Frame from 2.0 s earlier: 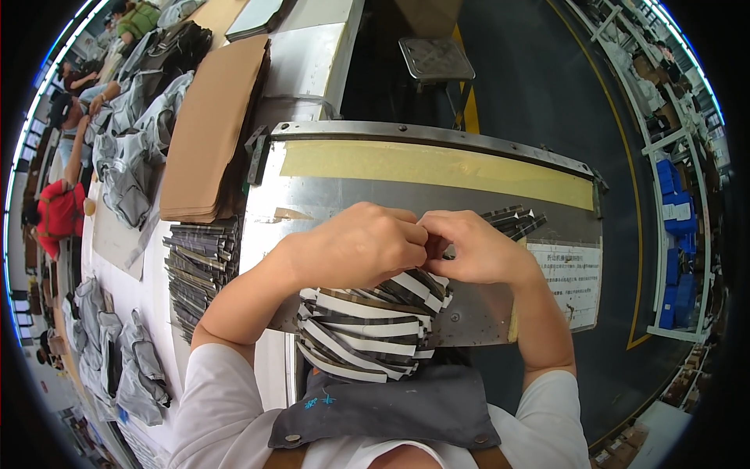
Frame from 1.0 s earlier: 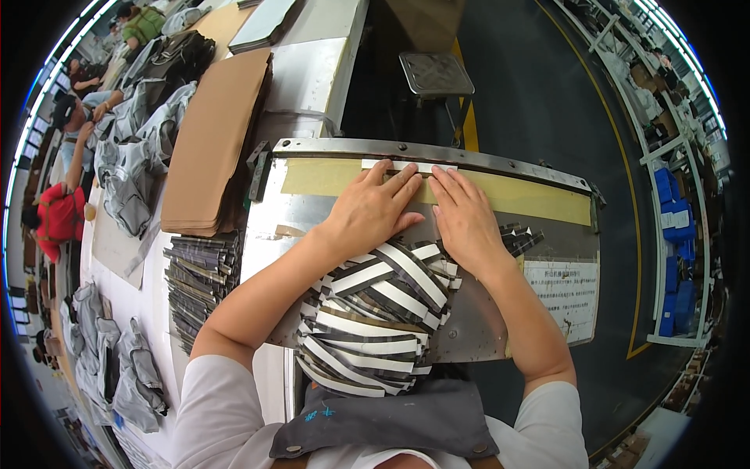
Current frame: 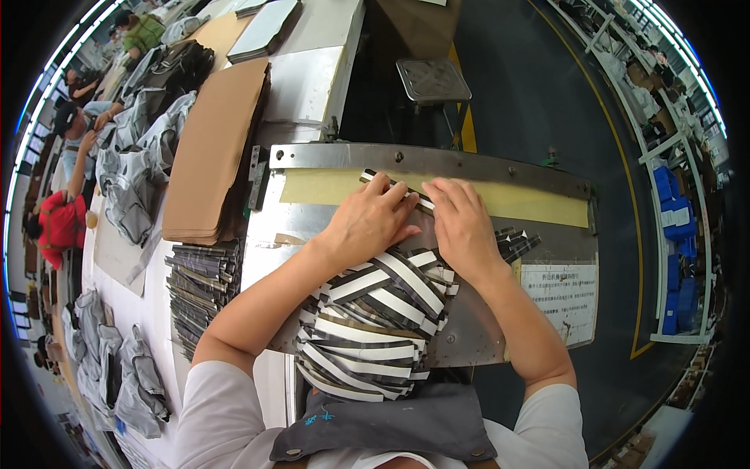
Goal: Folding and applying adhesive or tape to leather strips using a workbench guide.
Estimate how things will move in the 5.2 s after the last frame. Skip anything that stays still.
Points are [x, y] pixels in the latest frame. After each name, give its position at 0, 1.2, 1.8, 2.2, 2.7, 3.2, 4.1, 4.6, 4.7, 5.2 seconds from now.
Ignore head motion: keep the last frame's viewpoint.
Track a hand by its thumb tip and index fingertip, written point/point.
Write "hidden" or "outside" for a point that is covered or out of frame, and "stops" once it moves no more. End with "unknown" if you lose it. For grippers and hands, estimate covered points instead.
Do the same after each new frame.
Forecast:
camouflage leather strip with white tape: [401, 191] [414, 179] hidden hidden hidden hidden hidden hidden hidden hidden
camouflage leather strip with white tape: [412, 278] [412, 278] [415, 279] [411, 206] [417, 181] [415, 176] [413, 212] [425, 208] [462, 201] [466, 215]
left hand: [414, 228]/[407, 203] [408, 222]/[402, 193] [396, 289]/[412, 267] [399, 231]/[397, 208] [404, 217]/[404, 182] [408, 216]/[403, 180] [411, 226]/[415, 204] [406, 230]/[404, 216] [414, 230]/[410, 216] [417, 244]/[408, 229]
right hand: [439, 217]/[426, 185] [433, 216]/[426, 189] [431, 257]/[416, 237] [434, 205]/[427, 175] [448, 195]/[443, 179] [428, 219]/[425, 190] [431, 219]/[415, 185] [442, 228]/[427, 202] [458, 228]/[455, 200] [473, 231]/[475, 222]

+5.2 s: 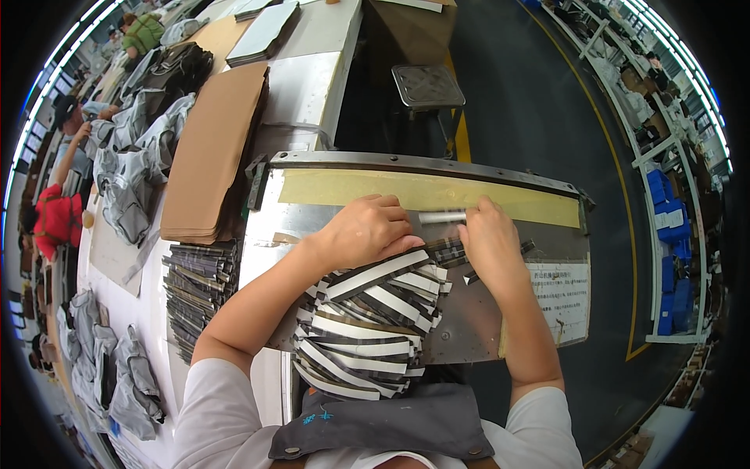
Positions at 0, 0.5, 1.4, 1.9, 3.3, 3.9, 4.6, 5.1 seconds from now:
camouflage leather strip with white tape: [462, 217] [419, 177] [423, 185] hidden hidden hidden hidden hidden
camouflage leather strip with white tape: [377, 273] [377, 273] [377, 273] [378, 272] [416, 201] [404, 175] [403, 182] [414, 196]
left hand: [413, 244]/[405, 230] [408, 217]/[399, 185] [397, 282]/[393, 252] [405, 239]/[397, 233] [406, 232]/[407, 206] [402, 219]/[396, 183] [403, 226]/[401, 193] [403, 232]/[402, 215]
right hand: [468, 232]/[470, 224] [428, 218]/[427, 189] [432, 219]/[423, 195] [413, 235]/[404, 217] [452, 191]/[457, 183] [421, 218]/[417, 191] [426, 220]/[420, 193] [435, 227]/[418, 199]

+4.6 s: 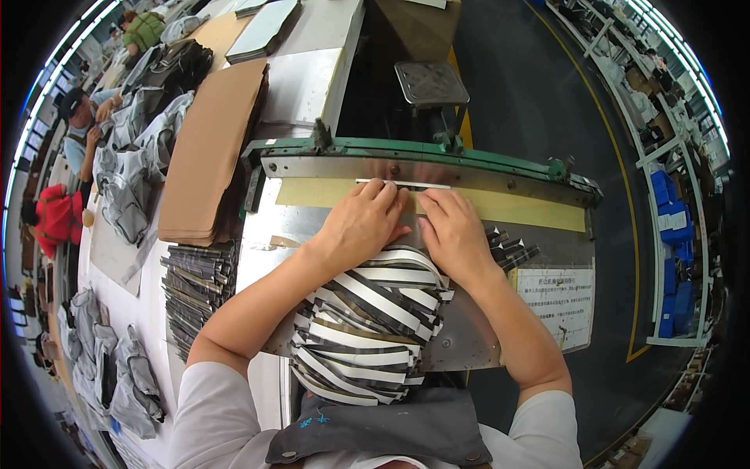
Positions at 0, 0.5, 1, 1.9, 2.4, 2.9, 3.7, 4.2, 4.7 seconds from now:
camouflage leather strip with white tape: [403, 185] [415, 199] [409, 179] [413, 205] hidden hidden hidden hidden hidden
camouflage leather strip with white tape: [405, 256] [405, 256] [405, 256] [408, 274] [403, 245] [414, 201] [400, 177] [401, 180] [398, 185]
left hand: [403, 228]/[401, 195] [403, 235]/[402, 217] [406, 223]/[406, 188] [408, 270]/[408, 235] [398, 233]/[394, 230] [392, 229]/[403, 209] [401, 223]/[400, 186] [403, 226]/[402, 191] [402, 226]/[398, 197]
right hand: [426, 223]/[421, 195] [436, 230]/[419, 201] [432, 222]/[423, 193] [439, 218]/[427, 192] [418, 237]/[415, 234] [430, 207]/[439, 208] [422, 218]/[420, 189] stops

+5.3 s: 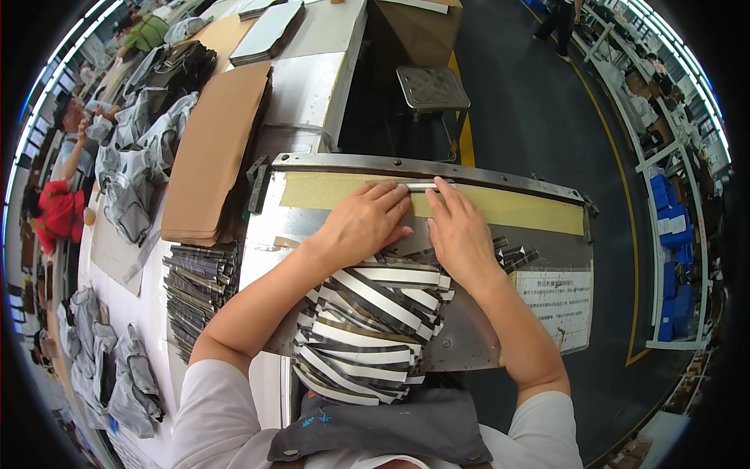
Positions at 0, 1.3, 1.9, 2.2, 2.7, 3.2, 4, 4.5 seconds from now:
camouflage leather strip with white tape: hidden [407, 286] [413, 223] [422, 185] [410, 181] [410, 186] [426, 204] [410, 182]
left hand: [405, 233]/[407, 206] [384, 314]/[395, 292] [404, 234]/[403, 211] [411, 234]/[410, 205] [409, 230]/[402, 193] [408, 233]/[404, 198] [410, 250]/[419, 229] [407, 227]/[407, 192]
right hand: [434, 221]/[434, 193] [417, 278]/[402, 250] [420, 227]/[418, 198] [444, 203]/[442, 184] [431, 221]/[428, 192] [429, 223]/[427, 198] [438, 225]/[441, 198] [430, 223]/[424, 196]

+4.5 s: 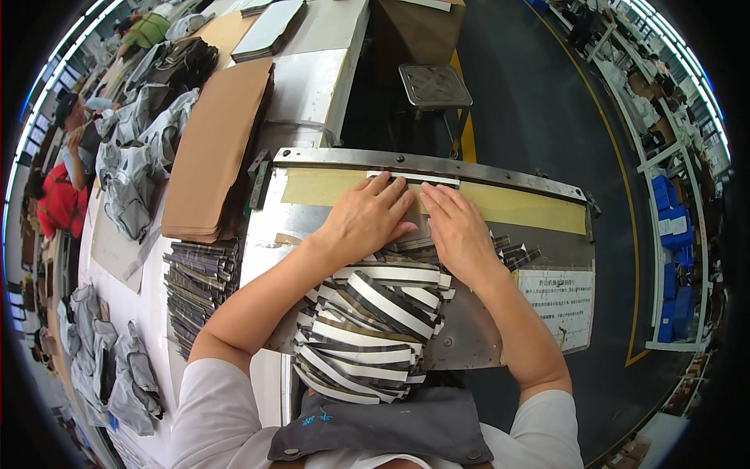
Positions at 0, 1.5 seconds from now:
camouflage leather strip with white tape: [380, 300] [411, 213]
left hand: [409, 225]/[409, 190] [389, 204]/[387, 189]

